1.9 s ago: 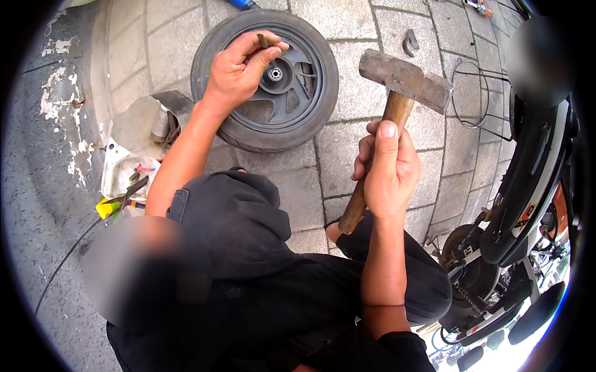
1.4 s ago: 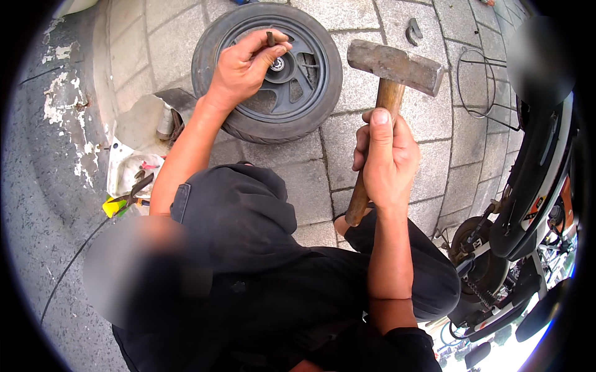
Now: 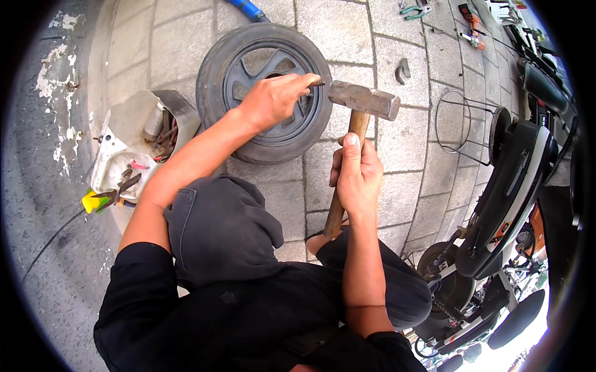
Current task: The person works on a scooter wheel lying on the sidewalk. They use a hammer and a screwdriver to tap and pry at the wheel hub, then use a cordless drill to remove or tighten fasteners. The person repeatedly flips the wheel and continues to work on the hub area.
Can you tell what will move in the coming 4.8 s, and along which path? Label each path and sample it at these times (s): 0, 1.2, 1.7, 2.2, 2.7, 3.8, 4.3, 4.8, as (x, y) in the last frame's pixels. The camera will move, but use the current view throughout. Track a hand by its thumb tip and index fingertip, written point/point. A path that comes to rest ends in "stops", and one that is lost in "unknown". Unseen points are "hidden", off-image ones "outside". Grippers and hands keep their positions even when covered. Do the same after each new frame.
scooter wheel with black tire: (264, 93) (264, 93) (265, 92) (349, 69) (378, 59) (390, 66) (388, 66) (369, 55)
hammer with wooden handle: (355, 138) (348, 176) (325, 173) stops
thin steel punch rod: (312, 85) (216, 48) (195, 75) (213, 92) (273, 137) (282, 195) stops
small dark metal spacer sleeve: hidden hidden hidden hidden hidden (276, 147) (282, 105) (319, 97)
left hand: (301, 93)/(316, 77) (209, 22)/(211, 7) (189, 50)/(192, 43) (212, 62)/(225, 52) (282, 136)/(287, 132) (278, 153)/(280, 144) (294, 115)/(296, 107) (357, 6)/(334, 19)
right hand: (351, 136)/(343, 156) (350, 153)/(344, 161) (229, 168)/(246, 118) (369, 106)/(400, 58) (422, 72)/(435, 55) (437, 77)/(441, 72) (432, 77)/(434, 72) (394, 70)/(423, 55)

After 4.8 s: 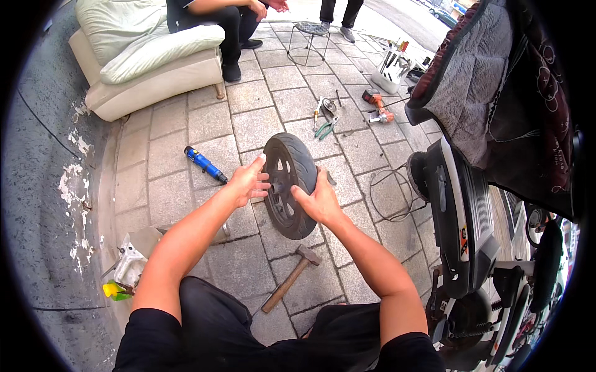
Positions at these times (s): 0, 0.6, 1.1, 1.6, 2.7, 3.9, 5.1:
scooter wheel with black tire: (290, 185) (260, 202) (272, 203) (285, 204) (305, 216) (324, 229) (296, 228)
small dark metal spacer sleeve: (267, 225) (297, 209) (333, 204) hidden hidden hidden (304, 226)
left hand: (265, 158)/(262, 169) (265, 188)/(254, 177) (230, 182)/(247, 180) (236, 187)/(245, 191) (291, 192)/(291, 198) (294, 226)/(270, 222) (266, 226)/(257, 226)
right hand: (296, 189)/(319, 167) (289, 217)/(296, 210) (328, 207)/(335, 205) (335, 195)/(339, 198) (299, 199)/(311, 192) (360, 236)/(353, 239) (308, 236)/(306, 228)

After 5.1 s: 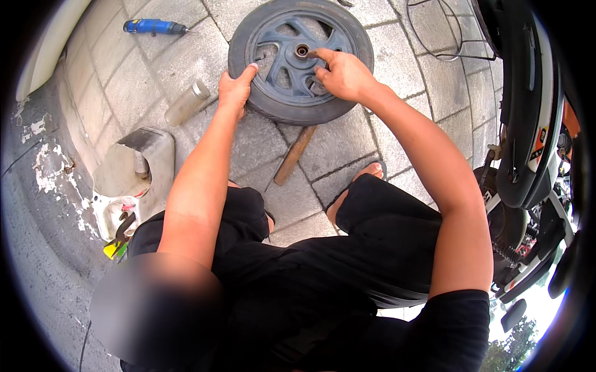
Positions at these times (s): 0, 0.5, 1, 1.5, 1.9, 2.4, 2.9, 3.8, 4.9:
scooter wheel with black tire: (301, 59) (299, 61) (295, 61) (300, 56) (303, 38) (335, 31) (318, 70) hidden (253, 11)
thin steel punch rod: (272, 179) (272, 179) (272, 179) (272, 179) (272, 179) (272, 179) (272, 179) (272, 179) (274, 161)
small dark metal spacer sleeve: (312, 54) (315, 49) (318, 44) (321, 39) (337, 25) (375, 44) (403, 61) (352, 128) hidden
left hand: (255, 65)/(244, 68) (251, 66)/(241, 68) (248, 67)/(239, 67) (258, 56)/(240, 55) (272, 27)/(243, 20) (331, 80)/(336, 22) (329, 130)/(355, 113) (340, 31)/outside outside
right hand: (320, 70)/(315, 57) (305, 80)/(301, 54) (294, 92)/(297, 55) (324, 56)/(324, 44) (336, 44)/(337, 30) (349, 49)/(346, 45) (399, 66)/(399, 66) (355, 128)/(365, 131) (289, 171)/(292, 161)

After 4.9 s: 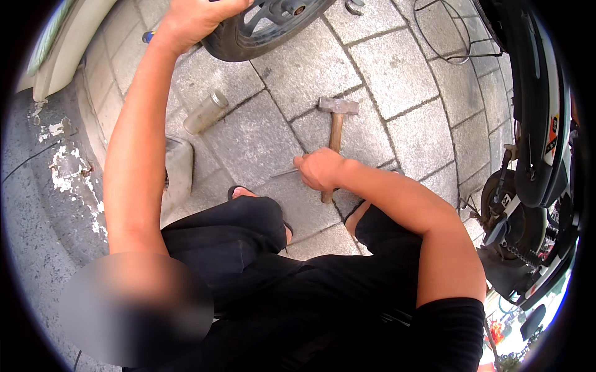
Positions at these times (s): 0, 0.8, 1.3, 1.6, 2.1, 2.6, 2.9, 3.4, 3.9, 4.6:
scooter wheel with black tire: (265, 19) (248, 7) (247, 3) outside outside outside outside outside (241, 1) (241, 1)
thin steel punch rod: (292, 170) (304, 22) (295, 11) (290, 9) (302, 9) (296, 6) (295, 7) (285, 22) (279, 20) (286, 12)
left hand: outside outside outside outside outside outside outside outside (201, 2)/outside (205, 3)/outside
right hand: (308, 180)/(311, 170) (313, 35)/(313, 44) (305, 25)/(307, 32) (295, 26)/(292, 29) (301, 13)/(299, 26) (294, 13)/(296, 26) (302, 22)/(299, 32) (289, 41)/(289, 51) (287, 38)/(284, 45) (298, 29)/(298, 33)

